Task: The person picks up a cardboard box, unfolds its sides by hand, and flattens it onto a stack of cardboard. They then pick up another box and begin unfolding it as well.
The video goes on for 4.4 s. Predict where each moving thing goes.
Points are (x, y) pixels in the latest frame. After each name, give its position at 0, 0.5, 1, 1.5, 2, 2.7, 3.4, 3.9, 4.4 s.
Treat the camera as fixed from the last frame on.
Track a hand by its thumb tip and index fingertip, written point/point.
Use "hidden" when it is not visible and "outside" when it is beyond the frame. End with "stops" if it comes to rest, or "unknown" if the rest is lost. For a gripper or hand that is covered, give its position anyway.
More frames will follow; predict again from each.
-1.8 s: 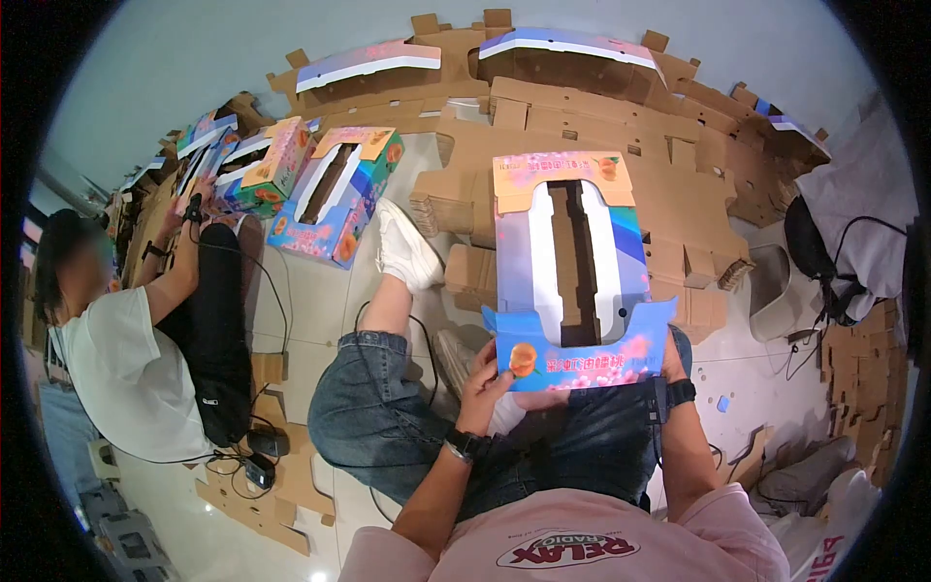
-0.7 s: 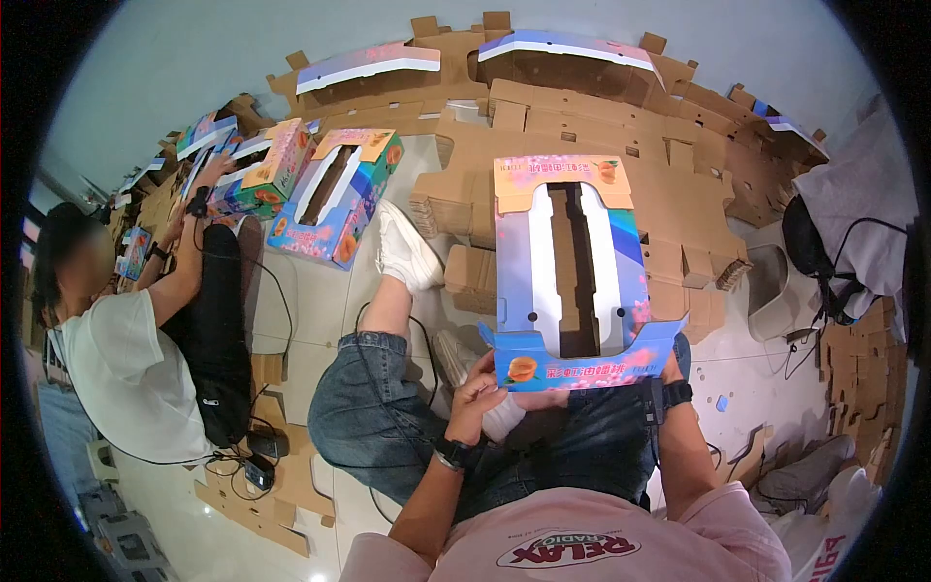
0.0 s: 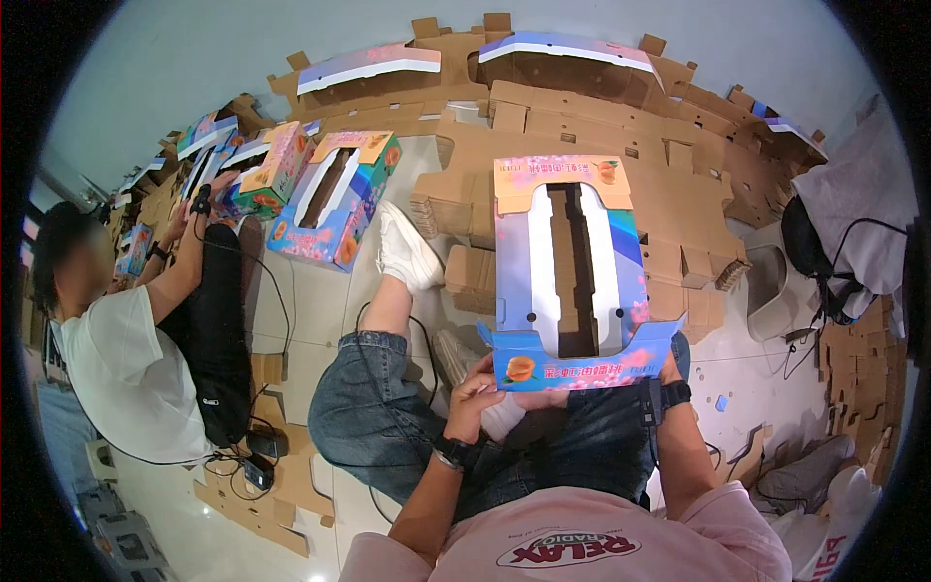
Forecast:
colorful peach-print cardboard box: (572, 272) (571, 273) (571, 272) (571, 273) (564, 272) (583, 297) (585, 196) (574, 278) (583, 279)
left hand: (501, 396)/(500, 385) (497, 398)/(498, 384) (492, 390)/(498, 383) (500, 369)/(501, 347) (482, 369)/(478, 343) (552, 276)/(546, 152) (377, 136)/(381, 73) (568, 394)/(573, 394) (603, 365)/(601, 327)
right hand: (642, 328)/(635, 312) (640, 330)/(634, 314) (638, 330)/(631, 314) (638, 330)/(632, 315) (631, 349)/(629, 319) (616, 440)/(645, 373) (708, 367)/(697, 351) (629, 361)/(621, 347) (619, 367)/(613, 345)

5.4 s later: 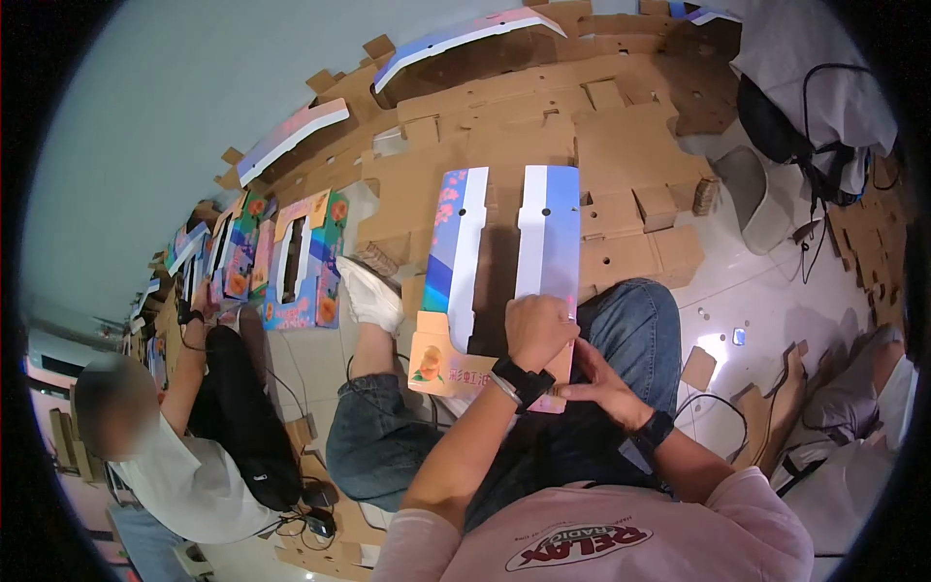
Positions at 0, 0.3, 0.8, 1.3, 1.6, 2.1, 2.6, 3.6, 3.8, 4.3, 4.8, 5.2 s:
colorful peach-print cardboard box: (500, 279) (501, 275) (498, 273) (492, 274) (493, 281) (485, 286) (467, 289) (462, 292) (459, 295) (465, 295) (491, 289) (501, 295)
left hand: (571, 327)/(560, 327) (573, 326)/(565, 324) (570, 341)/(559, 336) (573, 354)/(561, 348) (464, 338)/(440, 308) (461, 376)/(468, 361) (484, 379)/(474, 351) (489, 382)/(474, 354) (486, 387)/(475, 356) (480, 391)/(472, 356) (486, 391)/(477, 360) (472, 391)/(477, 371)
right hand: (561, 391)/(568, 337) (554, 393)/(564, 346) (549, 404)/(551, 345) (548, 414)/(538, 362) (546, 405)/(545, 353) (586, 372)/(573, 323) (471, 362)/(458, 311) (450, 343)/(456, 333) (450, 350)/(448, 342) (586, 263)/(589, 233) (570, 276)/(566, 270) (568, 304)/(568, 279)

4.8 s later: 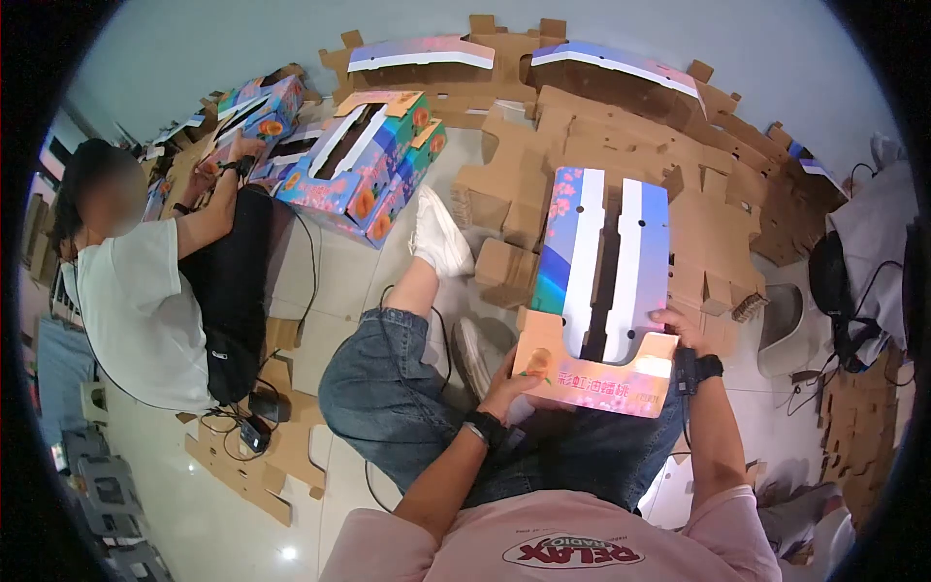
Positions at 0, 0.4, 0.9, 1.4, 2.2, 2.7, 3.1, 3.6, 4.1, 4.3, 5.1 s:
colorful peach-print cardboard box: (601, 288) (598, 294) (624, 312) (613, 231) (618, 212) (622, 209) stops
left hand: (536, 377)/(530, 345) (517, 372)/(523, 356) (511, 349)/(524, 336) (547, 366)/(558, 336) (515, 279)/(511, 275) (539, 277)/(530, 253) (543, 280)/(535, 258) (536, 350)/(525, 314) (542, 378)/(525, 376) (547, 377)/(529, 373) (637, 419)/(617, 407)
right hand: (655, 312)/(645, 305) (645, 333)/(643, 313) (671, 364)/(662, 351) (725, 300)/(711, 285) (675, 321)/(663, 314) (670, 319)/(666, 311) (670, 318)/(667, 311) (671, 315)/(652, 313) (573, 370)/(583, 357) (570, 386)/(585, 369) (646, 440)/(674, 428)

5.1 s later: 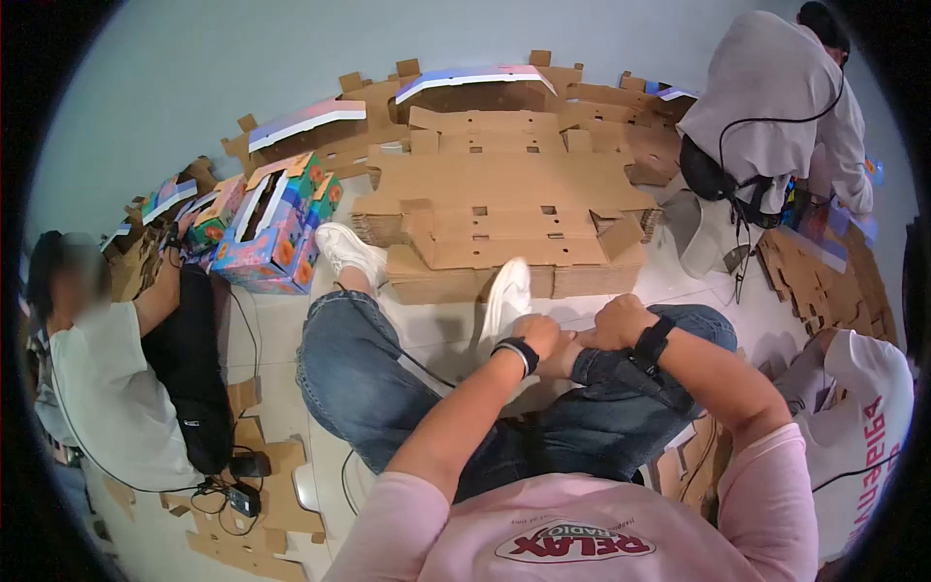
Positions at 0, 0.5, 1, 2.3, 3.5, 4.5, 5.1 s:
left hand: (571, 336)/(550, 338) (446, 274)/(438, 268) (413, 294)/(400, 291) (426, 256)/(427, 237) (426, 279)/(429, 239) (393, 306)/(411, 274) (450, 283)/(473, 246)
right hand: (582, 341)/(608, 327) (584, 371)/(601, 355) (627, 337)/(624, 330) (595, 353)/(612, 348) (579, 303)/(577, 331) (578, 337)/(592, 339) (593, 350)/(601, 350)

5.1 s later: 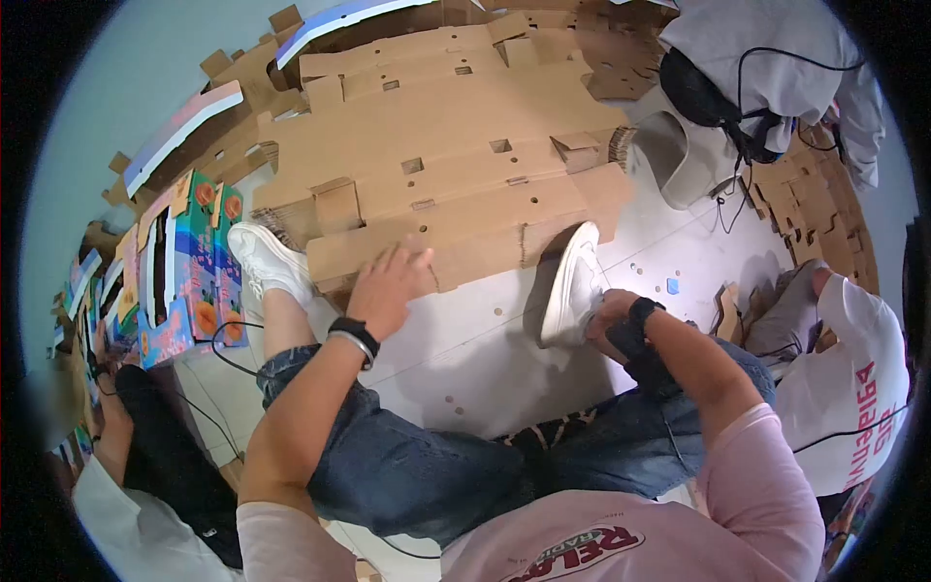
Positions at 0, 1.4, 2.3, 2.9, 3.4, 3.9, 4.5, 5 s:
left hand: (407, 309)/(424, 254) (424, 323)/(417, 264) (374, 285)/(359, 235) (379, 301)/(364, 248) (403, 242)/(373, 191) (395, 234)/(365, 206) (390, 239)/(356, 207) (204, 293)/(168, 286)
right hand: (593, 333)/(600, 326) (670, 265)/(676, 251) (589, 212)/(581, 185) (585, 227)/(584, 190) (574, 173)/(586, 132) (560, 186)/(571, 154) (539, 189)/(555, 167) (541, 190)/(554, 168)

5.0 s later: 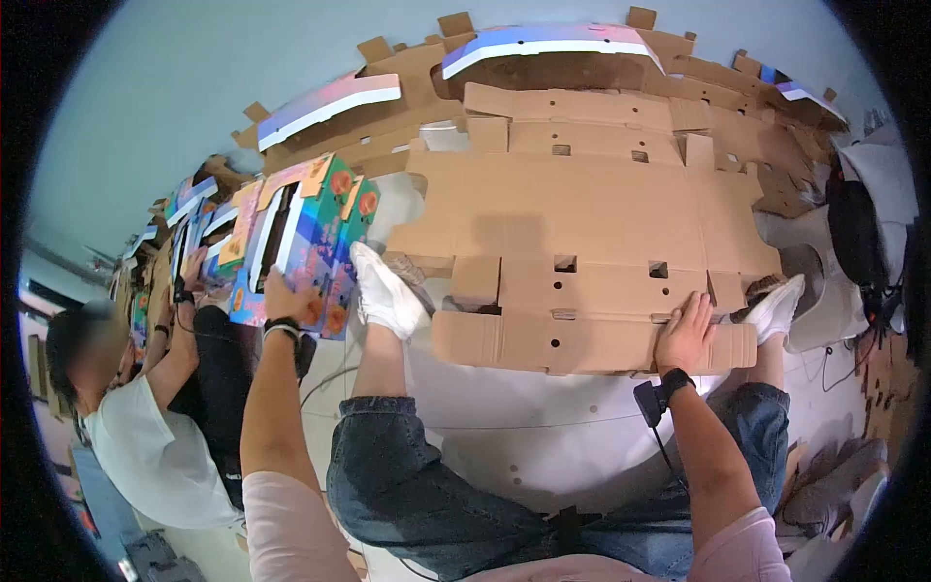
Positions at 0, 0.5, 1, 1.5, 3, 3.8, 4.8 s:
colorful peach-print cardboard box: (288, 243) (294, 243) (296, 256) (351, 238) (573, 334) (570, 332) (588, 337)
left hand: (316, 288)/(279, 266) (309, 298)/(281, 276) (307, 314)/(275, 280) (385, 407)/(311, 334) (634, 452)/(640, 410) (658, 457)/(652, 431) (543, 477)/(525, 425)
right hand: (679, 312)/(699, 293) (678, 314)/(699, 294) (681, 311)/(700, 293) (679, 314)/(699, 296) (631, 479)/(649, 415) (617, 491)/(638, 424) (675, 456)/(688, 425)

